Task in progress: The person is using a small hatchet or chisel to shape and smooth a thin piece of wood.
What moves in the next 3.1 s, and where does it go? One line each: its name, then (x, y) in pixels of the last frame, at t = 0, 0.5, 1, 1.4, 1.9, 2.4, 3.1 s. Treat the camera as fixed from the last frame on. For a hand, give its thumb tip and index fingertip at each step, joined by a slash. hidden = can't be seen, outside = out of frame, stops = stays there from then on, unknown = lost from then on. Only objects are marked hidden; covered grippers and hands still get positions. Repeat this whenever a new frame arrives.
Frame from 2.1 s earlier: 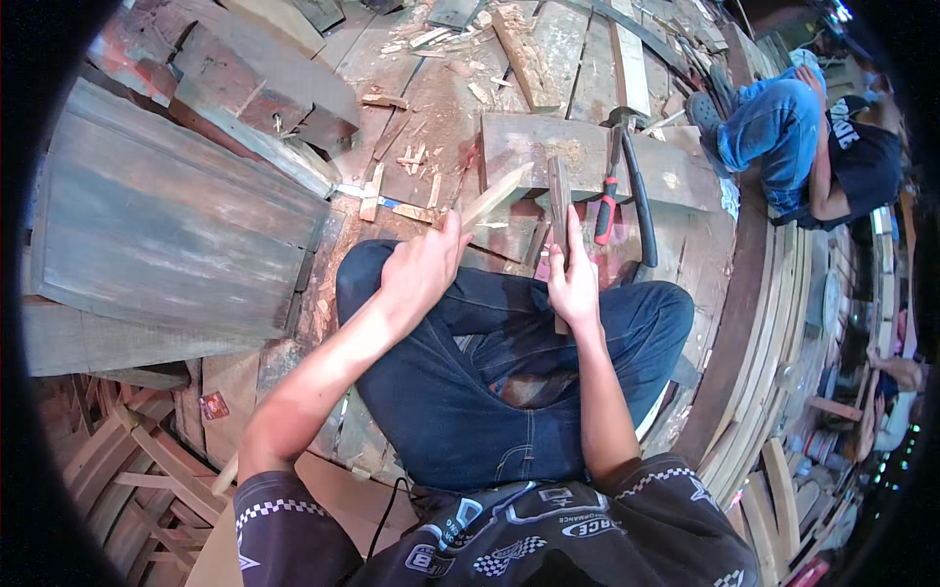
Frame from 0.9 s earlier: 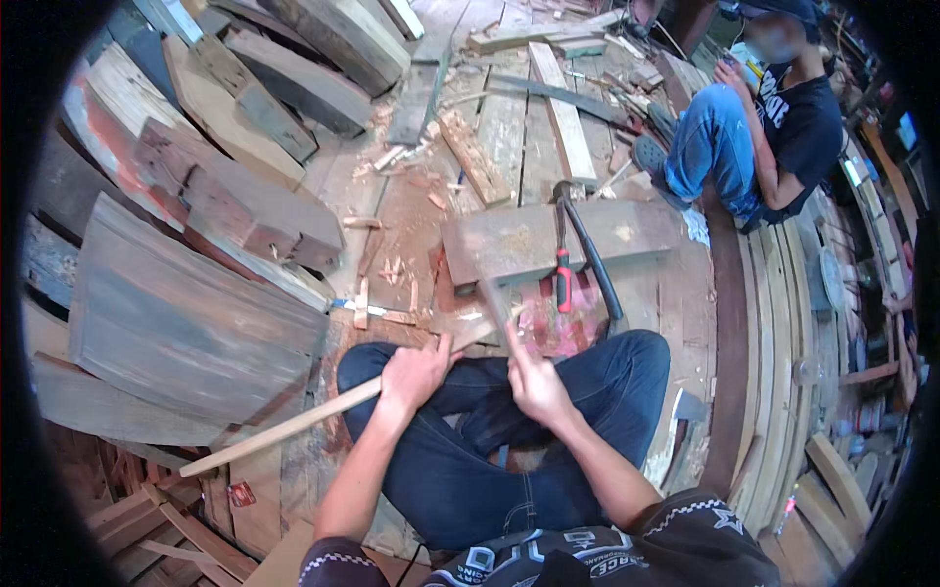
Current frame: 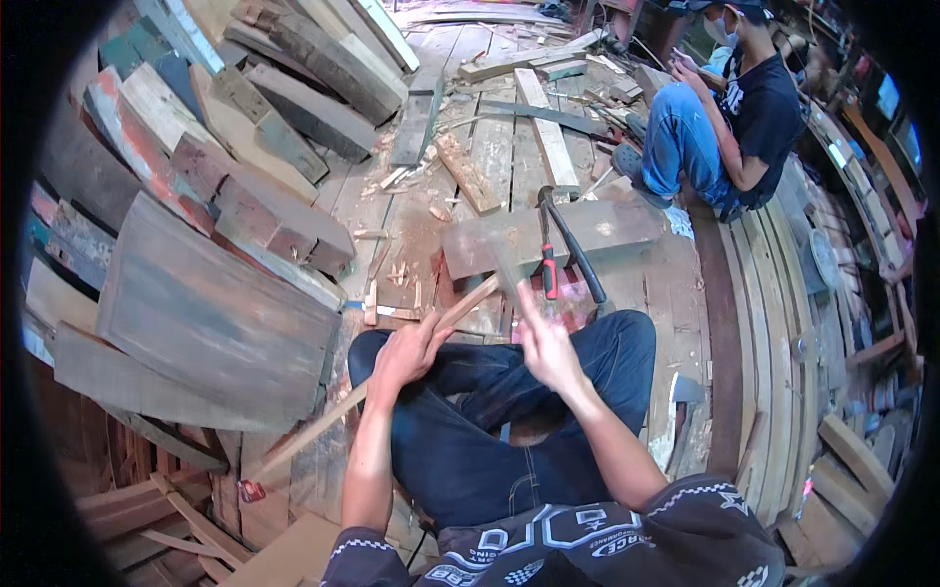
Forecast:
long thin wooden stick with a pointed tip: (364, 390) (355, 401) (348, 404) (360, 390) (330, 420) (381, 435) (433, 462)
long narrow dark brown hand plane: (519, 301) (515, 306) (513, 312) (539, 337) (540, 344) (613, 373) (675, 442)
left hand: (448, 330)/(434, 325) (439, 331)/(432, 333) (437, 330)/(432, 348) (418, 324)/(419, 329) (362, 365)/(359, 369) (426, 394)/(415, 400) (494, 427)/(494, 414)
right hand: (518, 334)/(514, 286) (520, 337)/(520, 292) (515, 344)/(518, 296) (538, 337)/(542, 292) (542, 361)/(549, 309) (606, 406)/(626, 346) (663, 453)/(696, 404)

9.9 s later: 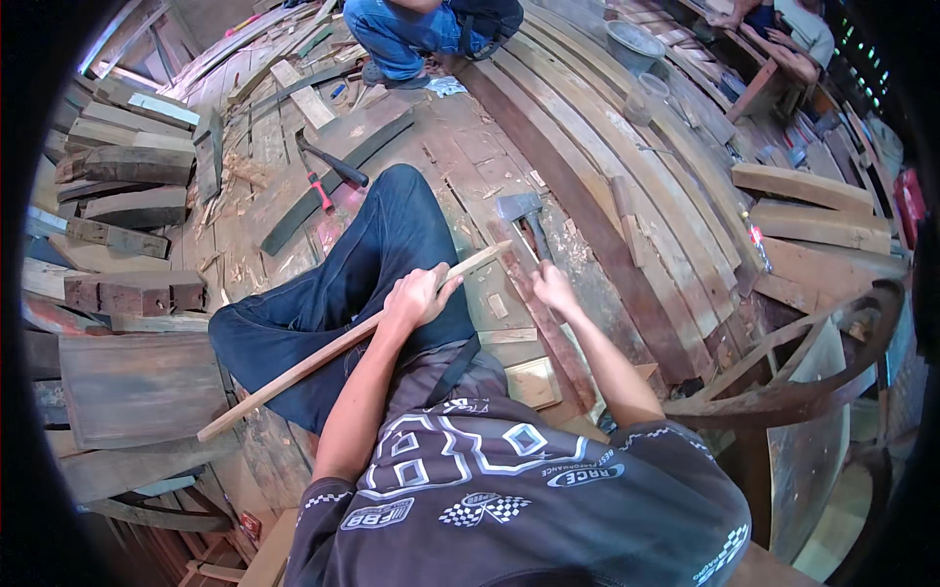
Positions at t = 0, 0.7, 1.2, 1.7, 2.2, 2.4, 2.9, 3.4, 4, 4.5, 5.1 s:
long narrow dark brown hand plane: (532, 279) (509, 293) (507, 277) (497, 283) (510, 277) (508, 281) (517, 277) (521, 276) (508, 287) (508, 272) (507, 277)
left hand: (459, 280)/(441, 282) (460, 283)/(440, 280) (455, 281)/(436, 278) (454, 276)/(438, 288) (454, 280)/(434, 288) (453, 282)/(434, 286) (453, 288)/(434, 287) (457, 289)/(436, 288) (456, 292)/(435, 291) (454, 282)/(438, 265) outside/(461, 492)
right hand: (531, 272)/(538, 269) (516, 313)/(516, 270) (516, 302)/(521, 259) (505, 310)/(507, 265) (517, 299)/(520, 256) (517, 300)/(518, 259) (523, 298)/(526, 255) (529, 300)/(526, 261) (522, 310)/(512, 270) (516, 292)/(512, 250) (514, 291)/(509, 249)

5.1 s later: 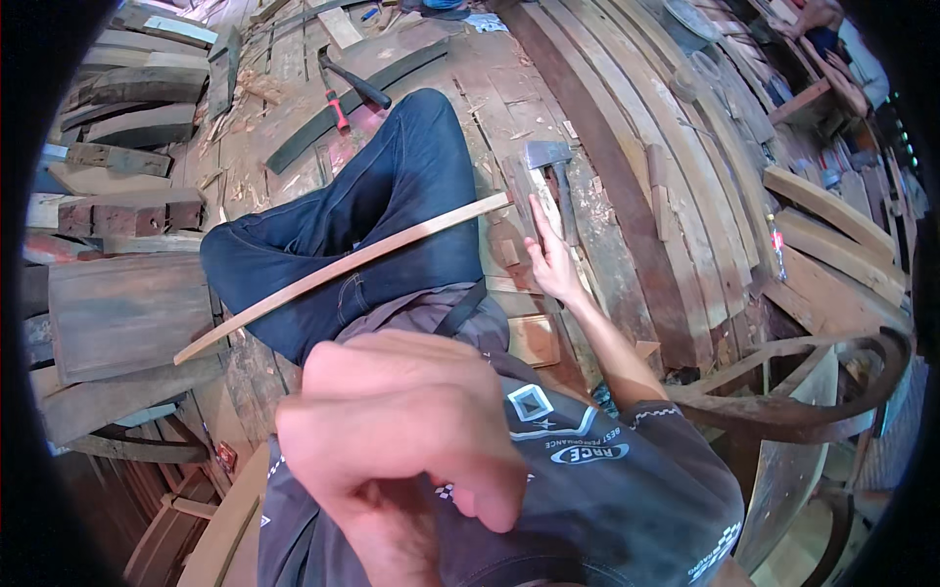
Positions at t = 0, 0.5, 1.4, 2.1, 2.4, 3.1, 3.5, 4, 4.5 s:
long thin wooden stick with a pointed tip: (342, 266) (342, 266) (345, 265) (349, 275) (353, 281) (352, 284) (349, 288) (345, 294) (351, 286)
long narrow dark brown hand plane: (527, 223) (519, 221) (537, 222) (525, 239) (541, 232) (506, 235) (523, 219) (514, 230) (502, 233)
left hand: outside/(483, 490) outside/(451, 503) (435, 234)/(425, 216) (446, 236)/(429, 224) (446, 242)/(424, 237) stops
right hand: (533, 240)/(535, 194) (525, 245)/(525, 200) (533, 240)/(552, 203) (534, 269)/(535, 222) (540, 254)/(550, 210) (510, 258)/(514, 213) (525, 246)/(531, 205) (521, 241)/(526, 199) (512, 251)/(514, 209)

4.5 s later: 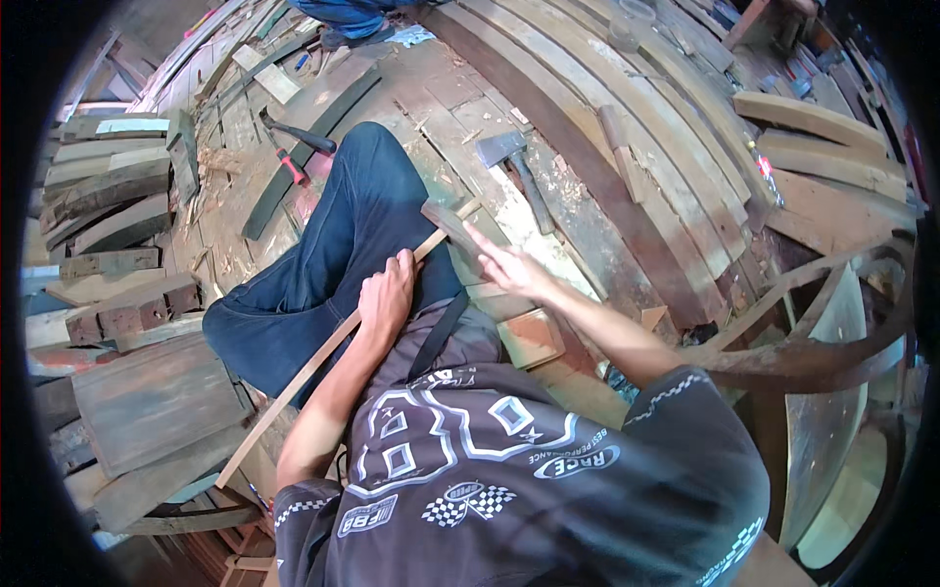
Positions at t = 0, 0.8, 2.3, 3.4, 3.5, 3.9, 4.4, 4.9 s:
long thin wooden stick with a pointed tip: (341, 333) (337, 337) (389, 319) (420, 310) stops
long narrow dark brown hand plane: (468, 245) (474, 250) (551, 162) (555, 164) (556, 165) (553, 170) (545, 171) (572, 162)
left hand: (417, 269)/(400, 266) (419, 269)/(401, 269) (448, 262)/(449, 288) (470, 293)/(453, 297) (471, 294)/(454, 298) (472, 289)/(456, 296) (469, 284)/(453, 296) (449, 267)/(460, 299)
right hand: (484, 260)/(472, 219) (488, 271)/(475, 230) (539, 190)/(528, 182) (577, 180)/(527, 181) (578, 181)/(528, 182) (577, 180)/(526, 183) (568, 179)/(517, 186) (594, 178)/(542, 176)

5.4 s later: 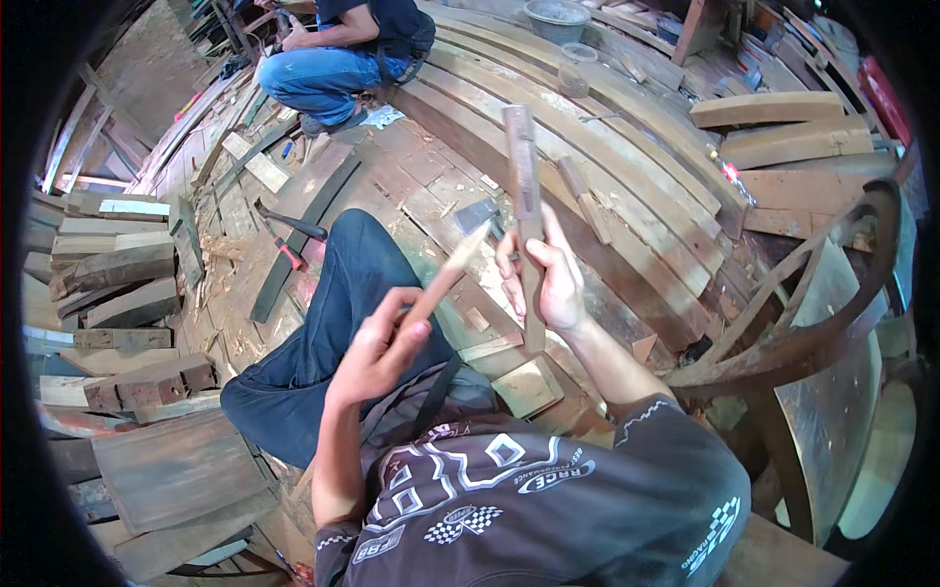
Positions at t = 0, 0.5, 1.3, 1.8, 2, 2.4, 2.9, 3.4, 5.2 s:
long thin wooden stick with a pointed tip: (385, 352) (368, 333) (380, 336) (387, 342) (392, 342) (391, 342) (391, 339) (384, 336) (371, 357)
long narrow dark brown hand plane: (529, 220) (492, 237) (511, 226) (510, 223) (511, 220) (508, 221) (504, 231) (486, 224) (502, 228)
left hand: (426, 321)/(428, 306) (402, 293)/(407, 275) (422, 293)/(407, 253) (425, 303)/(416, 264) (423, 306)/(412, 269) (429, 306)/(416, 266) (422, 308)/(409, 270) (412, 296)/(400, 259) (412, 251)/(403, 185)
right hand: (531, 238)/(503, 198) (498, 276)/(505, 208) (527, 254)/(511, 189) (525, 252)/(518, 186) (520, 254)/(512, 188) (519, 250)/(512, 185) (516, 256)/(508, 190) (491, 260)/(500, 190) (500, 237)/(506, 167)

